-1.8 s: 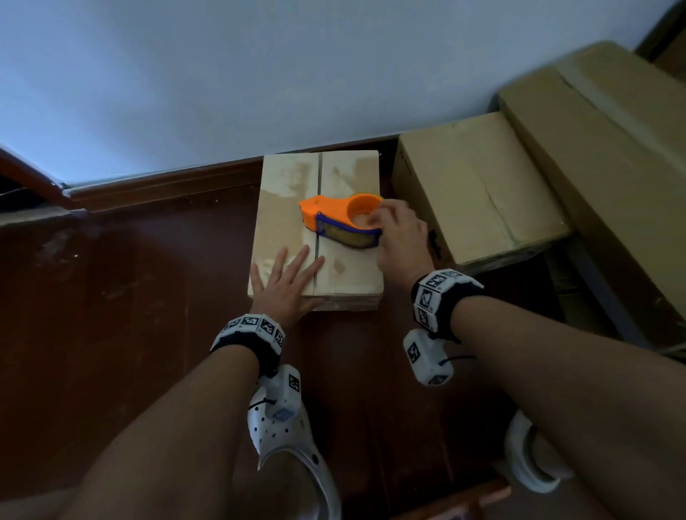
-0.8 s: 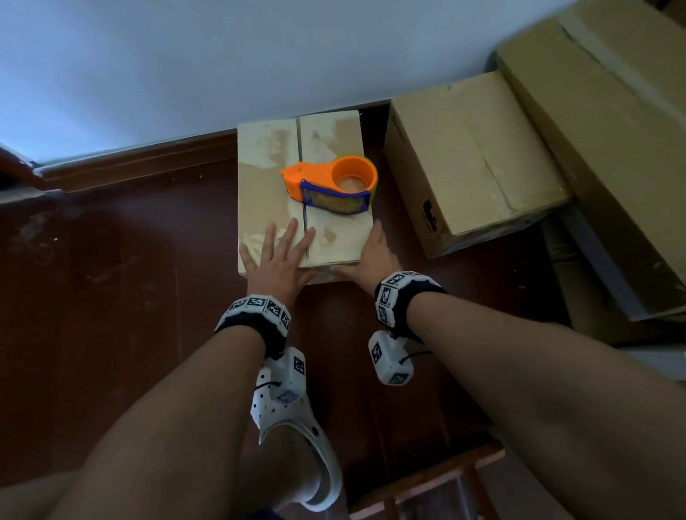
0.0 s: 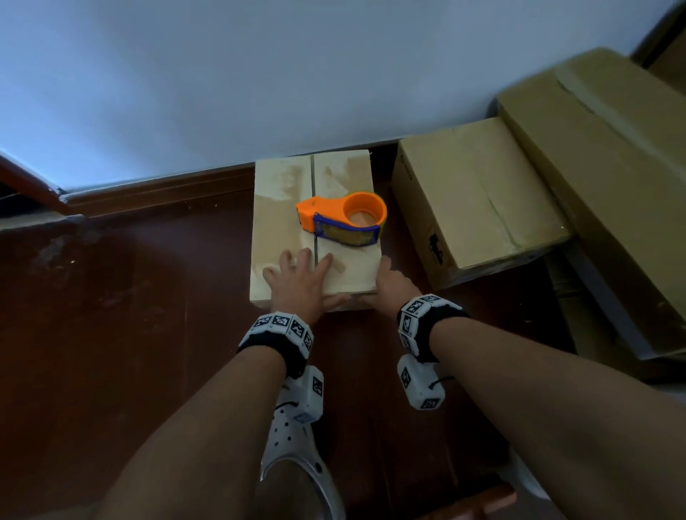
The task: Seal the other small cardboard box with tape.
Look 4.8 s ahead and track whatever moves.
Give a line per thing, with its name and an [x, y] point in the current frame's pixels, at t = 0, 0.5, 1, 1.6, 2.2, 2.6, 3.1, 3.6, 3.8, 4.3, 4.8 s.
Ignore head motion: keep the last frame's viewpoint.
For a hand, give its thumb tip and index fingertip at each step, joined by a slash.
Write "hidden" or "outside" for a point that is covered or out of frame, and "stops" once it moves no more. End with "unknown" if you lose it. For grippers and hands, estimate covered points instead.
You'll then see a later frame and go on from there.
small cardboard box with torn pale patches: [315, 229] [315, 229] [326, 265] [320, 256] [308, 240] [346, 241] [343, 221] stops
orange and blue tape dispenser: [344, 218] [344, 218] [344, 259] [452, 228] [455, 269] [440, 283] [444, 296] [423, 317] [431, 331] [431, 336] [393, 307]
left hand: [347, 293]/[327, 253] [335, 296]/[331, 259] [310, 336]/[321, 297] [356, 304]/[355, 261] [361, 316]/[355, 265] [325, 324]/[360, 279] [346, 290]/[372, 257] [392, 283]/[399, 293] [397, 294]/[406, 310] [372, 305]/[386, 317] [318, 288]/[323, 303]
right hand: [359, 297]/[381, 265] [362, 283]/[389, 260] [345, 293]/[361, 276] [453, 255]/[458, 247] [464, 263]/[466, 287] [456, 288]/[461, 299] [458, 308]/[463, 313] [445, 338]/[448, 337] [437, 344]/[456, 354] [438, 351]/[478, 367] [395, 329]/[434, 323]

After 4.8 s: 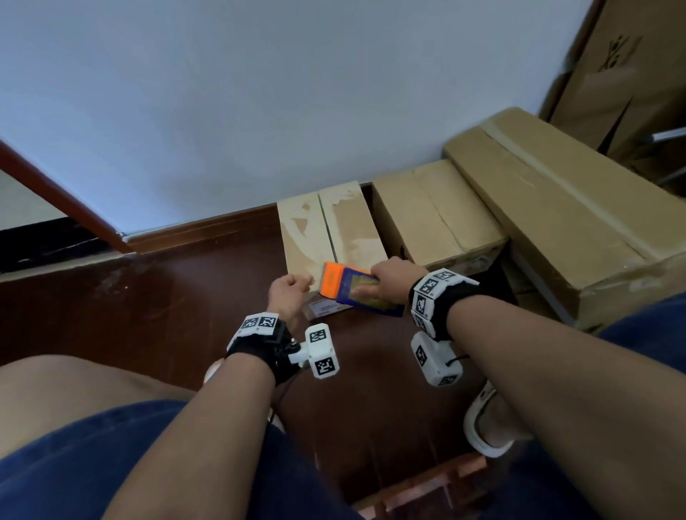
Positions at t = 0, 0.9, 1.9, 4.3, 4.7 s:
orange and blue tape dispenser: [359, 288] [354, 288] [346, 280] hidden hidden
left hand: [305, 277]/[309, 288] [289, 302]/[286, 293] [292, 301]/[289, 292] [292, 296]/[295, 295] [280, 287]/[279, 286]
right hand: [353, 293]/[383, 292] [355, 293]/[375, 293] [343, 275]/[358, 276] unknown

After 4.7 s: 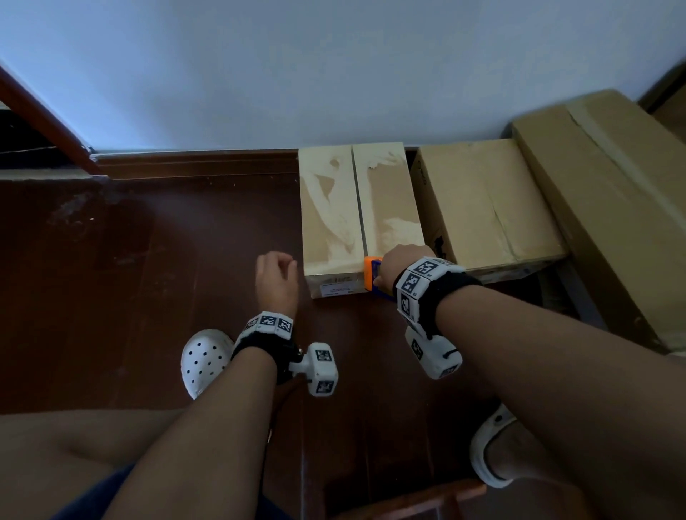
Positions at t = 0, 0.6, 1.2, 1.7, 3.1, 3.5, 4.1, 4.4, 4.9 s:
orange and blue tape dispenser: hidden [381, 276] [387, 282] [362, 286] [435, 281] [414, 274] [413, 230] [377, 189] [357, 208]
left hand: [292, 263]/[291, 262] [334, 278]/[338, 269] [327, 276]/[345, 256] [312, 276]/[322, 255] stops

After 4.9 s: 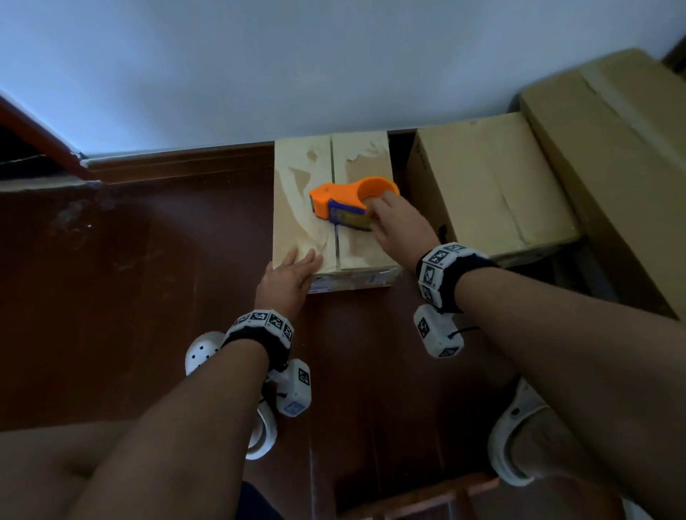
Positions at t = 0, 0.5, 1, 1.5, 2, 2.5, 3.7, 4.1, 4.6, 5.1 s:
left hand: [310, 275]/[321, 254] [309, 299]/[329, 266] [308, 300]/[330, 269] [338, 282]/[334, 261] [323, 291]/[333, 263] [334, 290]/[332, 262] [378, 272]/[393, 262] stops
right hand: [374, 223]/[371, 216] [367, 305]/[344, 276] [422, 296]/[394, 265] [339, 281]/[351, 257] [365, 273]/[359, 259] [411, 272]/[416, 264] [416, 273]/[416, 266] [417, 262]/[420, 259] [412, 260]/[415, 258] [409, 258]/[408, 265]

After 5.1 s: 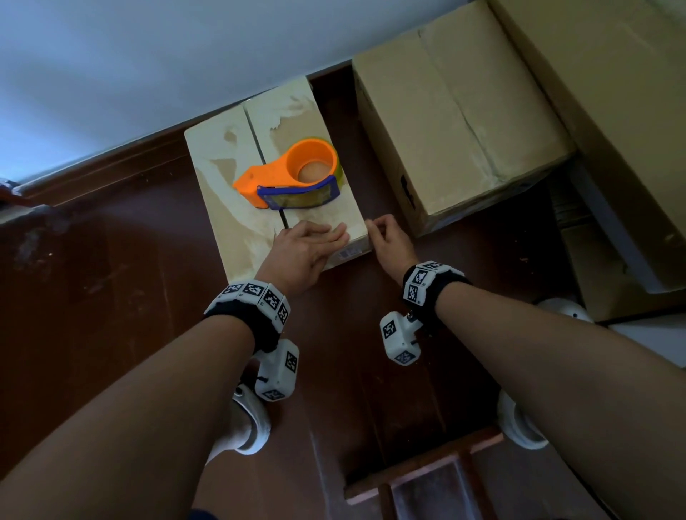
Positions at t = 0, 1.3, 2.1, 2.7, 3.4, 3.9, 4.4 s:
left hand: [330, 250]/[347, 236] [331, 248]/[346, 233] [334, 250]/[347, 236] [327, 251]/[340, 224] [275, 274]/[261, 230] [226, 256]/[208, 252] [233, 243]/[203, 204]
right hand: [368, 223]/[372, 229] [359, 243]/[375, 232] [376, 252]/[371, 224] [365, 231]/[356, 216] [365, 236]/[355, 218] [368, 238]/[358, 221] [350, 244]/[361, 201]

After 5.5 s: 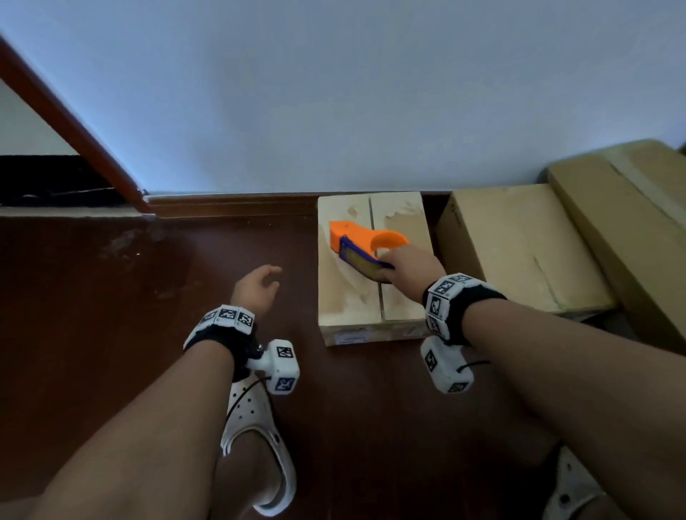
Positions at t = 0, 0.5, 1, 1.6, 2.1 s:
small cardboard box with torn pale patches: [377, 266] [377, 266] [377, 266] [380, 265] [504, 175]
orange and blue tape dispenser: [366, 250] [253, 260] [252, 268] [269, 275] [269, 275]
left hand: [275, 284]/[280, 271] [211, 277]/[217, 269] [215, 284]/[220, 275] [350, 297]/[325, 290] [458, 230]/[428, 204]
right hand: [382, 269]/[384, 274] [265, 266]/[272, 264] [269, 268]/[268, 270] [422, 306]/[429, 306] [580, 224]/[598, 210]

